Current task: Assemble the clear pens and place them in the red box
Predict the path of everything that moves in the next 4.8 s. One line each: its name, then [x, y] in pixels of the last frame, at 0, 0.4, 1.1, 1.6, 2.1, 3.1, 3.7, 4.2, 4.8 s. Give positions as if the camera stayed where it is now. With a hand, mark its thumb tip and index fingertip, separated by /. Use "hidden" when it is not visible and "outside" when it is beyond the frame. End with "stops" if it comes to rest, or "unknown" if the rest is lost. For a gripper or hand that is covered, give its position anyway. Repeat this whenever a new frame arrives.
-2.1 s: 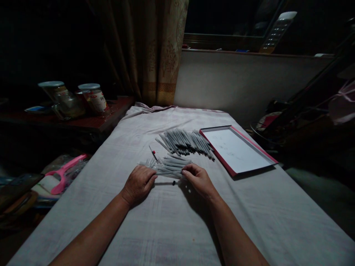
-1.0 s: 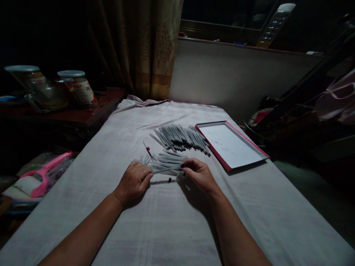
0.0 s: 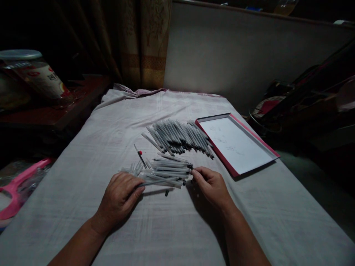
clear gray pen: [153, 182] [158, 185] [146, 179] [157, 187] [163, 185] [163, 185] hidden hidden hidden
clear gray pen: [151, 143] [151, 143] [151, 143] [151, 143] [151, 143] [152, 146] [159, 186] stops
left hand: [142, 188]/[144, 185] [143, 190]/[145, 187] [134, 186]/[137, 181] [145, 192]/[144, 189] [126, 172]/[126, 169] [147, 144]/[148, 144] [145, 188]/[149, 184] [144, 188]/[149, 184] [146, 190]/[150, 187]
right hand: [192, 172]/[190, 178] [180, 183]/[179, 190] [187, 173]/[189, 181] [173, 181]/[179, 196] [190, 170]/[187, 171] [196, 166]/[191, 169] [177, 181]/[178, 195] [174, 181]/[174, 194] [175, 184]/[170, 184]

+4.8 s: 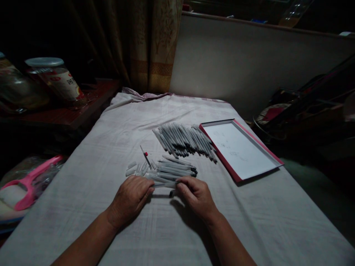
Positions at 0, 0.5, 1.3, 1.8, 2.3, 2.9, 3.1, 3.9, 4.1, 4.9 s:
clear gray pen: [162, 185] [166, 186] [164, 185] [167, 185] [165, 181] [160, 180] [160, 181] [136, 166] [147, 175] [165, 188]
left hand: [152, 190]/[155, 187] [152, 192]/[159, 191] [148, 186]/[150, 185] [152, 186]/[150, 201] [148, 184]/[147, 193] [148, 185]/[148, 187] [148, 186]/[148, 187] [125, 171]/[122, 171] [137, 179]/[136, 178] [151, 192]/[144, 200]
right hand: [180, 185]/[174, 185] [183, 184]/[178, 183] [183, 181]/[181, 182] [188, 182]/[185, 182] [193, 175]/[190, 174] [197, 177]/[193, 172] [192, 176]/[189, 179] [194, 173]/[192, 181] [188, 175]/[191, 186] [183, 180]/[188, 198]

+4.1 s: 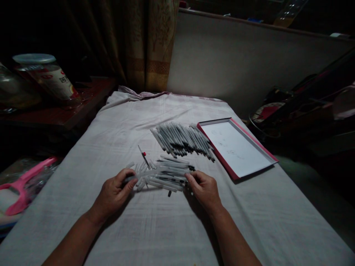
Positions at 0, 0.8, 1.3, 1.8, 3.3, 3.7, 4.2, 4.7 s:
clear gray pen: [145, 175] [164, 188] [162, 184] hidden hidden hidden hidden hidden
left hand: [136, 180]/[135, 178] [150, 192]/[143, 201] [138, 169]/[139, 166] [143, 157]/[145, 155] [153, 185]/[157, 182] [155, 187]/[156, 182] [156, 188]/[157, 184] [158, 190]/[159, 186]
right hand: [187, 174]/[190, 185] [182, 180]/[187, 197] [177, 178]/[174, 177] [195, 168]/[192, 170] [178, 183]/[173, 187] [179, 181]/[175, 185] [178, 182]/[174, 187] [180, 187]/[176, 187]

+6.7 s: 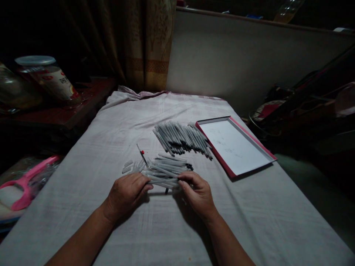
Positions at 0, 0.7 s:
clear gray pen: [161, 180] [153, 181]
right hand: [181, 181]/[178, 181] [193, 171]/[190, 169]

